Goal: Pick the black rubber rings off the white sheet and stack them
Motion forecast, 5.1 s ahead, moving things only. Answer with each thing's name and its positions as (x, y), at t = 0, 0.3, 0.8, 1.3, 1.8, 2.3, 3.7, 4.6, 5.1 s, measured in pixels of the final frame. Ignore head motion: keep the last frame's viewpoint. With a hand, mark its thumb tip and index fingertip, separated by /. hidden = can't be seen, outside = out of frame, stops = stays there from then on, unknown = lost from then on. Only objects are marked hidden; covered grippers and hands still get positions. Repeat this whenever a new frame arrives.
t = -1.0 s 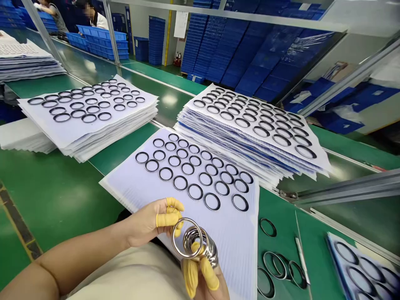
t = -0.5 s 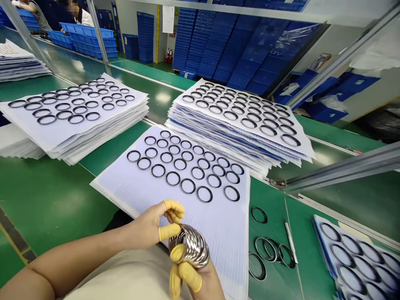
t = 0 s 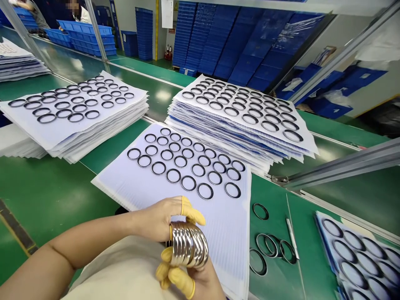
stack of shiny metal rings: (189, 245) (187, 245) (199, 239) (199, 243) (207, 251) (199, 247) (189, 242) (197, 239) (199, 241)
left hand: (189, 230)/(204, 228) (194, 232)/(197, 234) (184, 227)/(194, 217) (188, 255)/(172, 261) (187, 262)/(187, 282) (193, 233)/(188, 254) (168, 241)/(171, 250) (184, 245)/(187, 260) (198, 239)/(189, 246)
right hand: (173, 272)/(165, 256) (170, 279)/(163, 255) (179, 256)/(173, 246) (172, 247)/(163, 244) (186, 299)/(181, 223) (183, 281)/(192, 215) (173, 279)/(172, 236) (183, 271)/(187, 215) (181, 266)/(192, 214)

